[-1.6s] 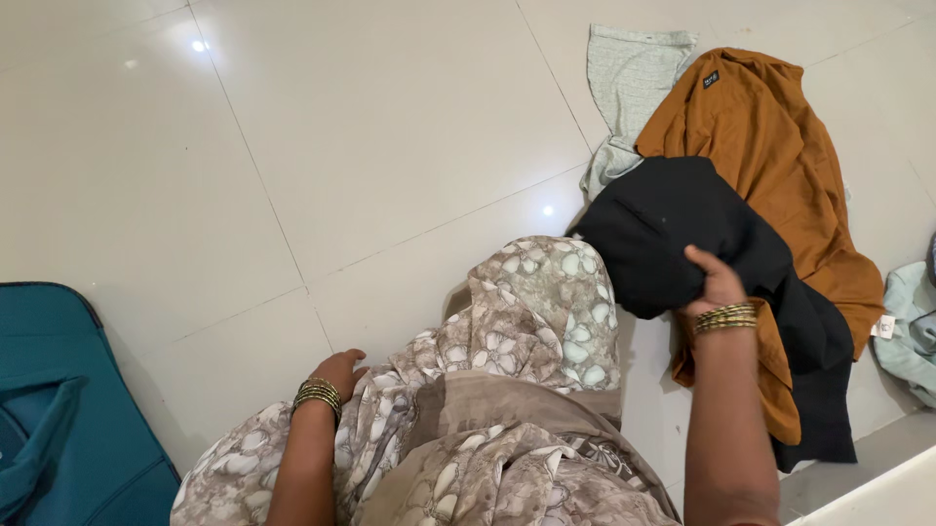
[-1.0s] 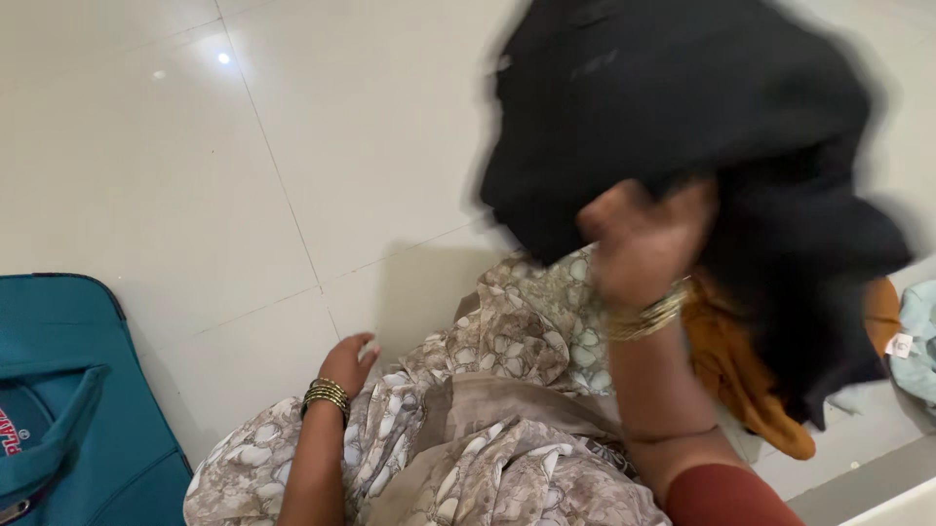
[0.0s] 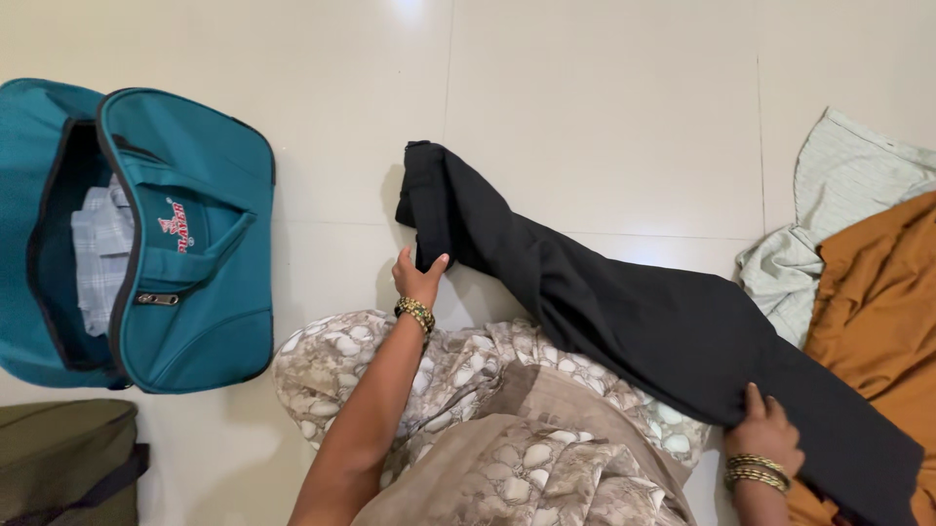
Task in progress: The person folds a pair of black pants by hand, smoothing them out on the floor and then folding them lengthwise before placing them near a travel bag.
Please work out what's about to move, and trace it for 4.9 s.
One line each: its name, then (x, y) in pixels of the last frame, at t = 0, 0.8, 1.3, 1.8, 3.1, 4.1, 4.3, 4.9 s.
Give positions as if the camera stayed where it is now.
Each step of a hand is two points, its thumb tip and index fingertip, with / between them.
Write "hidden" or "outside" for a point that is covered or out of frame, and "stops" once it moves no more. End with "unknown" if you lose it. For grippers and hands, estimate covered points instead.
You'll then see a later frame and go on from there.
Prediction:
black pants: (643, 324) (606, 292) (560, 290) (532, 207) (532, 207) (529, 206) (526, 203) (530, 215)
left hand: (445, 259)/(407, 248) (360, 262)/(366, 255) (208, 203)/(224, 193) (403, 263)/(396, 254) (390, 296)/(369, 293) stops
right hand: (740, 423)/(754, 384) (847, 426)/(863, 405) (899, 274)/(898, 248) (656, 290)/(665, 281) (750, 378)/(759, 395) (720, 256)/(748, 248) (677, 253)/(705, 252) (697, 255)/(704, 255)

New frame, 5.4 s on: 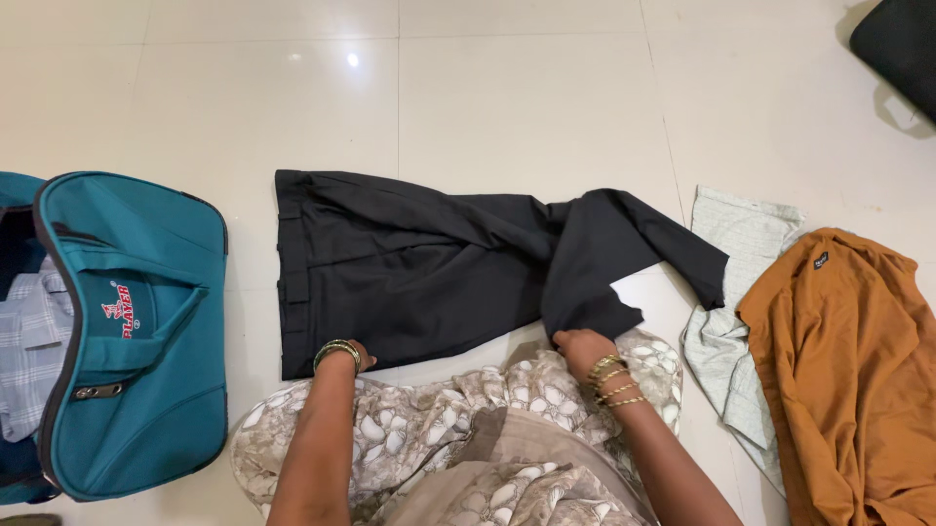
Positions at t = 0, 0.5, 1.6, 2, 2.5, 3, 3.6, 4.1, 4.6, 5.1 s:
left hand: (375, 360)/(355, 359) (375, 363)/(355, 363) (370, 345)/(343, 328) stops
right hand: (569, 341)/(565, 338) (708, 181)/(697, 177) (610, 260)/(624, 254) (639, 247)/(651, 245) (666, 241)/(674, 239) (655, 265)/(679, 257) (674, 266)/(692, 234) (679, 300)/(681, 292) (683, 280)/(664, 294) (769, 251)/(777, 251)

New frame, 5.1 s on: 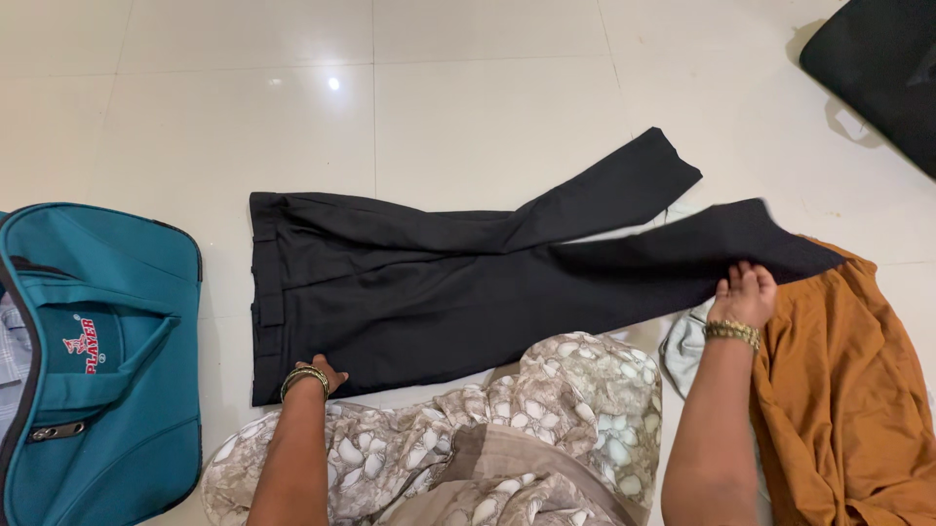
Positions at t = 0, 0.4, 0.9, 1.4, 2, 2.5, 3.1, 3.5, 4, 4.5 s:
black pants: (483, 286) (467, 290) (467, 290) (467, 290) (467, 290) (456, 267) (469, 272) (477, 305) (523, 339) (519, 341)
left hand: (346, 374)/(318, 357) (344, 365)/(325, 347) (345, 367)/(325, 348) (343, 368)/(324, 368) (313, 323)/(293, 317) (358, 244)/(356, 206) (362, 258)/(369, 250) (320, 300)/(325, 301) (326, 360)/(298, 353) (335, 368)/(290, 376)
right hand: (749, 266)/(757, 266) (658, 308)/(668, 294) (588, 333)/(588, 306) (614, 337)/(603, 338) (602, 302)/(607, 299) (530, 226)/(516, 219) (553, 301)/(553, 290) (691, 300)/(682, 294) (705, 406)/(698, 384) (678, 367)/(677, 355)

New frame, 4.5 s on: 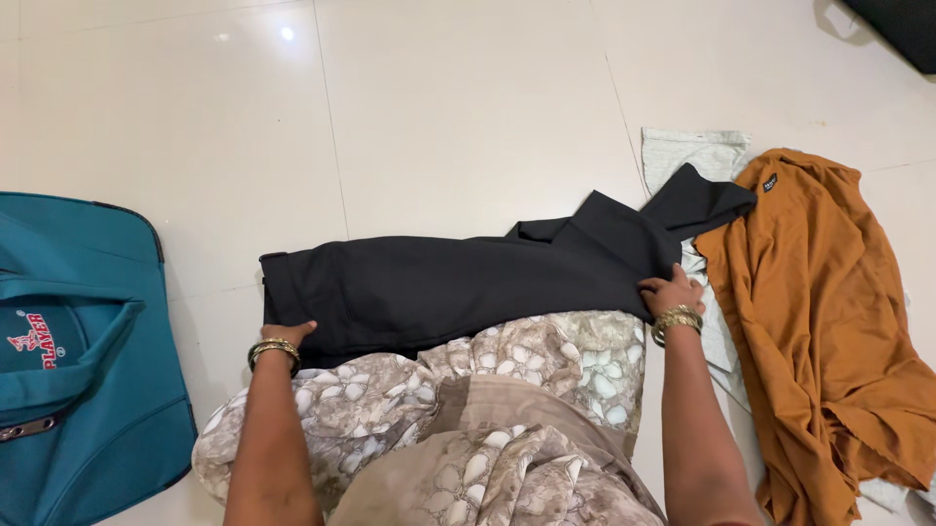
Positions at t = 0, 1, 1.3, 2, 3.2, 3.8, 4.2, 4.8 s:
black pants: (490, 281) (482, 293) (448, 314) (443, 280) (420, 320) (409, 98) (448, 265) (441, 241)
left hand: (317, 323)/(275, 334) (232, 361)/(239, 337) (176, 396)/(187, 372) (131, 381)/(148, 366) (109, 331)/(143, 329) outside (258, 352)/(241, 347) (267, 359)/(257, 326)
right hand: (645, 293)/(644, 281) (713, 323)/(704, 316) (744, 200)/(719, 196) (615, 220)/(624, 226) (719, 227)/(716, 221) (816, 124)/(830, 102) (665, 248)/(674, 261) (714, 215)/(725, 194)

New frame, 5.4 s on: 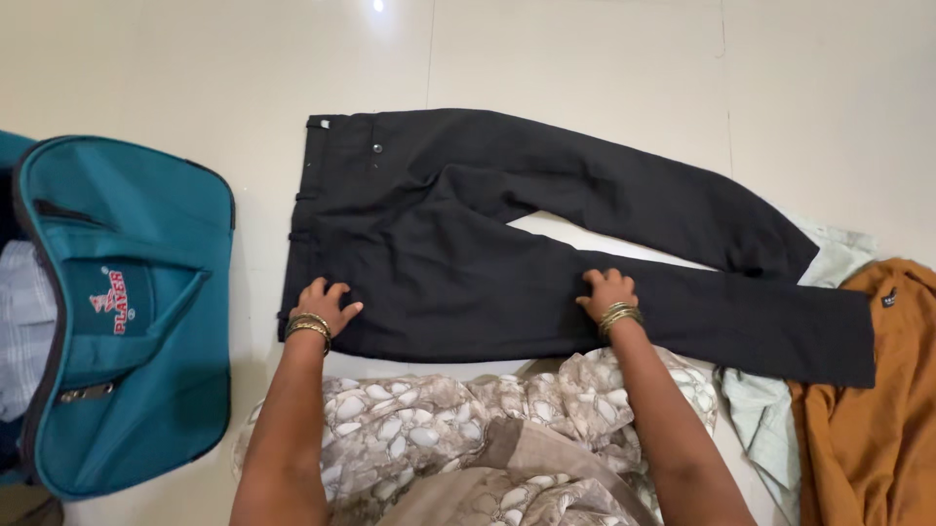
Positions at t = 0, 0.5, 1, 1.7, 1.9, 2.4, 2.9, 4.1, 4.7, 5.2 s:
black pants: (519, 263) (471, 260) (481, 263) (500, 266) (497, 255) (479, 259) (482, 244) stops
left hand: (359, 308)/(344, 289) (374, 270)/(360, 262) (450, 224)/(449, 224) (389, 230)/(385, 217) (360, 214)/(349, 190) (367, 222)/(344, 187) (401, 206)/(374, 167) (403, 155)/(374, 115) (364, 144)/(345, 105) (347, 154)/(323, 125)
right hand: (581, 298)/(586, 278) (608, 267)/(612, 264) (676, 255)/(677, 250) (744, 262)/(739, 266) (792, 246)/(765, 231) (665, 168)/(675, 146) (781, 200)/(795, 176) (533, 184)/(547, 150) (593, 171)/(617, 146) (626, 164)/(645, 134)

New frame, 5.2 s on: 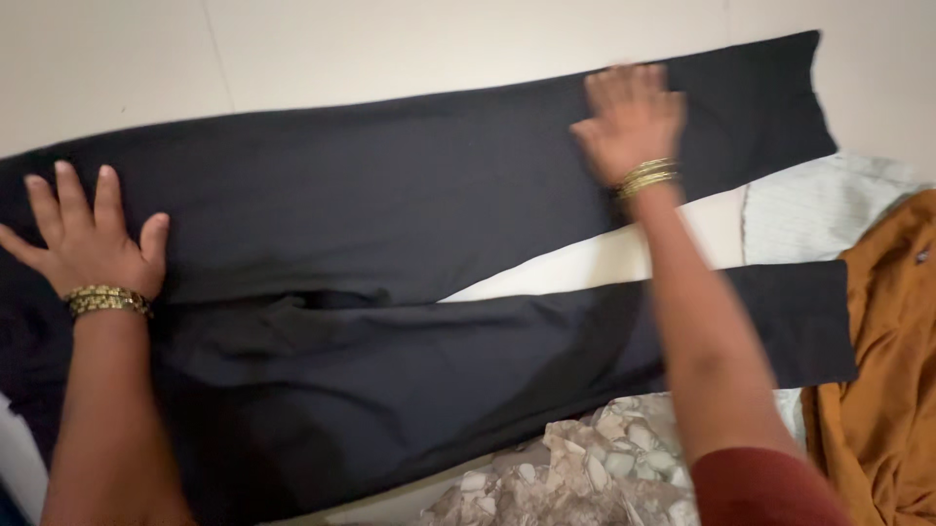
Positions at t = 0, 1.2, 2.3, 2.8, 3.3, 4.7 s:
black pants: (409, 292) (409, 292) (405, 283) (395, 259) (402, 258) (438, 238)
left hand: (161, 212)/(102, 171) (231, 391)/(192, 358) (313, 404)/(286, 369) (278, 386)/(229, 341) (280, 376)/(215, 339) (268, 424)/(237, 400)
right hand: (579, 129)/(600, 78) (621, 274)/(632, 247) (527, 317)/(525, 303) (711, 236)/(719, 214) (697, 215)/(713, 190) (538, 330)/(552, 267)

